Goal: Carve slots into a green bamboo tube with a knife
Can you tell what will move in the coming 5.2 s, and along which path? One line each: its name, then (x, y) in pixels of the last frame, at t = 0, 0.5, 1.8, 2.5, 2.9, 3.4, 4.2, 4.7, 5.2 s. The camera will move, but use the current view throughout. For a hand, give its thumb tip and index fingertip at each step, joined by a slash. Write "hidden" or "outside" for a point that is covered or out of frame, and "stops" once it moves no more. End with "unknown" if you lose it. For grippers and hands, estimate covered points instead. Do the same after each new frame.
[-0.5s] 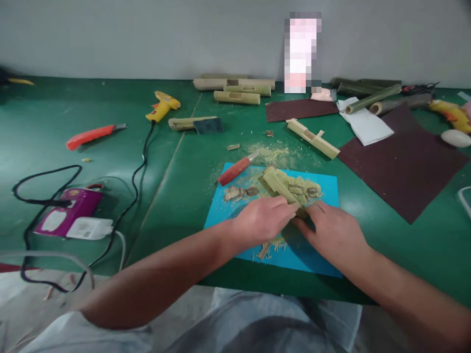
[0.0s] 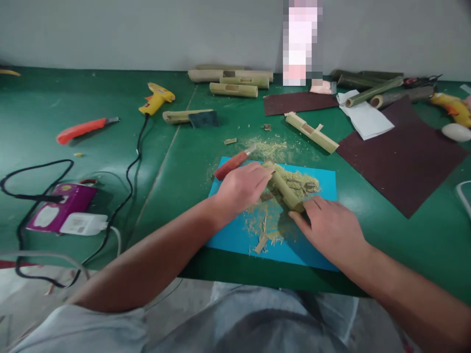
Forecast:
left hand: (277, 189)/(281, 184) (281, 195)/(287, 191) (284, 199)/(288, 194) (286, 204)/(289, 204) (275, 182)/(280, 179) (273, 178)/(279, 173) (273, 179)/(278, 174) (277, 184)/(283, 178) (275, 180)/(280, 175)
right hand: (294, 212)/(308, 217) (295, 212)/(308, 217) (295, 214)/(305, 216) (294, 214)/(306, 217) (293, 215)/(306, 217) (294, 213)/(307, 216) (296, 213)/(307, 216) (295, 214)/(303, 210) (298, 206)/(305, 208)

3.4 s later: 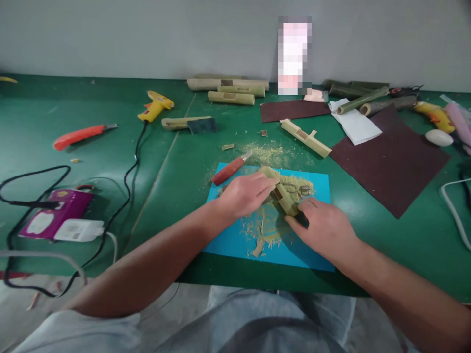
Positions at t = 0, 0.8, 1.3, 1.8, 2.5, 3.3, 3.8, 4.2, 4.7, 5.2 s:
right hand: (290, 214)/(302, 216) (291, 214)/(302, 216) (291, 214)/(299, 210) (294, 207)/(301, 208) (292, 209)/(300, 209) (293, 209)/(301, 210) (294, 208)/(302, 210) (295, 207)/(302, 209) (296, 206)/(302, 210) (292, 209)/(301, 209)

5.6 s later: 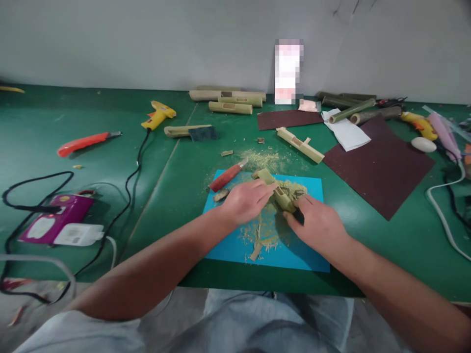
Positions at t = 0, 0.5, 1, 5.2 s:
left hand: (269, 187)/(275, 180) (271, 190)/(277, 187) (261, 177)/(267, 171) unknown
right hand: (288, 211)/(296, 212) (280, 207)/(291, 201) (291, 206)/(298, 208) (290, 205)/(297, 209)

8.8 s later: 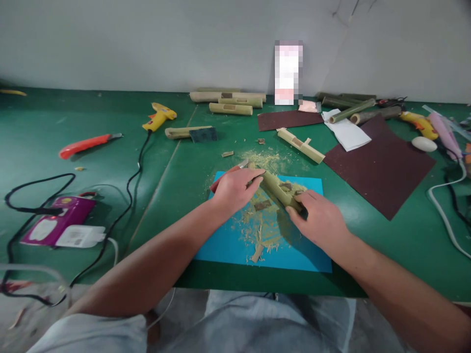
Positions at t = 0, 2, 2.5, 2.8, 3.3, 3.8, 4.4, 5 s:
left hand: (260, 177)/(264, 171) (272, 194)/(278, 187) (271, 193)/(277, 186) (273, 197)/(280, 189) (267, 182)/(271, 175) (272, 196)/(277, 189) (267, 190)/(271, 182) (266, 188)/(270, 181)

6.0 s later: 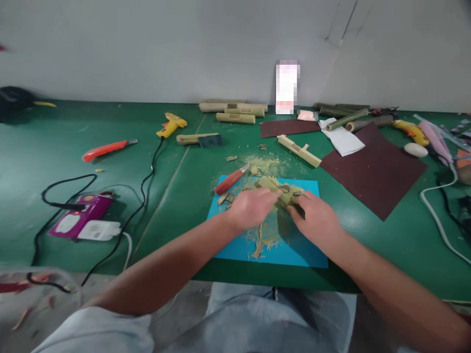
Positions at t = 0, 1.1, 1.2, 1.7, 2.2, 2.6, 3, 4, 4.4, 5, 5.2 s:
right hand: (291, 205)/(293, 209) (291, 205)/(292, 206) (291, 204)/(293, 206) (291, 206)/(291, 206) (286, 212)/(290, 209) (286, 213)/(290, 211) (286, 213)/(290, 212) (287, 212)/(290, 211) (288, 211)/(291, 212) (286, 213)/(294, 216) (285, 214)/(293, 214)

